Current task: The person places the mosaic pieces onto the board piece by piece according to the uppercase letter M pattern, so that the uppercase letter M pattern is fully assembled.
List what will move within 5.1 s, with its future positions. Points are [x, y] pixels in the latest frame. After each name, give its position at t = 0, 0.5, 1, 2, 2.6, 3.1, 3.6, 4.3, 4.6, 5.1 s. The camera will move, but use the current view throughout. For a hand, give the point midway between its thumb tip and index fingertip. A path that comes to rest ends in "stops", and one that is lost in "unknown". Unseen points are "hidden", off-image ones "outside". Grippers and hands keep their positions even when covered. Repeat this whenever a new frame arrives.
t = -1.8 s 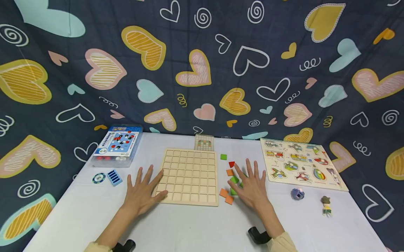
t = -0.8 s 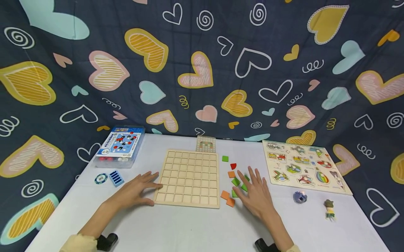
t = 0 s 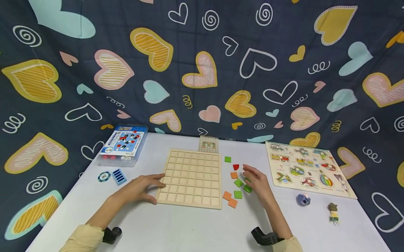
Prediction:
red quarter-circle mosaic piece: hidden [265, 201] [265, 201] [260, 195] [258, 191] [247, 184] [231, 174] [207, 167] [192, 166] [181, 167]
right hand: [242, 168] [250, 162] [264, 183] [258, 192] [259, 189] [246, 184] [230, 174] [206, 166] [192, 165] [180, 165]

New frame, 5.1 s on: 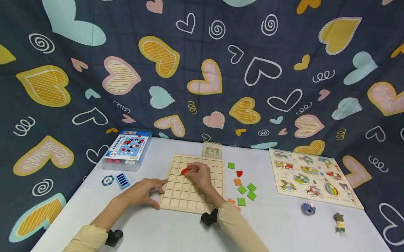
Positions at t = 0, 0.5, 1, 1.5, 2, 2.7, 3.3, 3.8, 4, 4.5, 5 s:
green square mosaic piece: [231, 166] [231, 166] [231, 166] [231, 166] [231, 166] [231, 166] [231, 166] [232, 164] [232, 164] [224, 165] [209, 169]
right hand: [184, 170] [180, 171] [180, 171] [181, 170] [205, 166] [234, 162] [231, 165] [233, 164] [233, 164] [225, 165] [209, 169]

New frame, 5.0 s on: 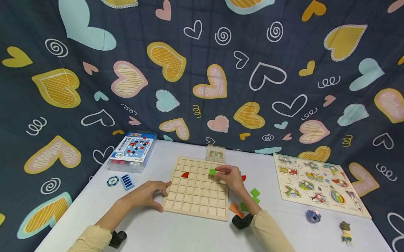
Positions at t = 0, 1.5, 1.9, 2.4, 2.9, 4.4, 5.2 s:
green square mosaic piece: [213, 172] [192, 175] stops
right hand: [213, 173] [193, 175] [199, 173] [226, 173] [244, 179] [242, 185] [240, 185]

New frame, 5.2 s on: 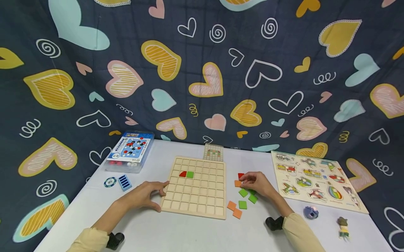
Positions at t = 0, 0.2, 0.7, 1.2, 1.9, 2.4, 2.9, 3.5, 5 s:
orange square mosaic piece: [238, 183] [239, 184] [238, 183] [238, 183] [238, 184] [237, 181] [228, 178] [213, 174] [197, 175]
right hand: [238, 184] [239, 184] [239, 184] [238, 183] [237, 184] [237, 182] [228, 178] [213, 175] [197, 175]

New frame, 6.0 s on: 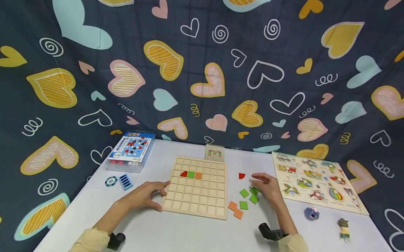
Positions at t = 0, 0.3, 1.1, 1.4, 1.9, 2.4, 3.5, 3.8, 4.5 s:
green square mosaic piece: [254, 190] [254, 190] [251, 188] [253, 187] [247, 185] [234, 180] [209, 177] stops
right hand: [250, 179] [255, 187] [252, 189] [254, 187] [248, 185] [234, 181] [208, 176] [207, 175] [241, 176]

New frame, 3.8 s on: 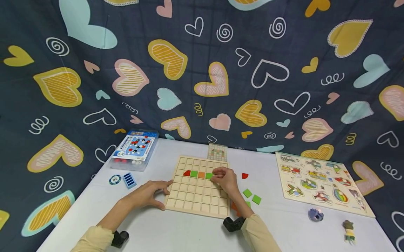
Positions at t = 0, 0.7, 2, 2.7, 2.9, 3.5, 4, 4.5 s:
red quarter-circle mosaic piece: [245, 176] [244, 175] [234, 174] [226, 176] [222, 176] [217, 177] stops
right hand: [210, 175] [244, 176] [234, 174] [225, 176] [222, 176] [216, 177] [222, 176] [242, 183]

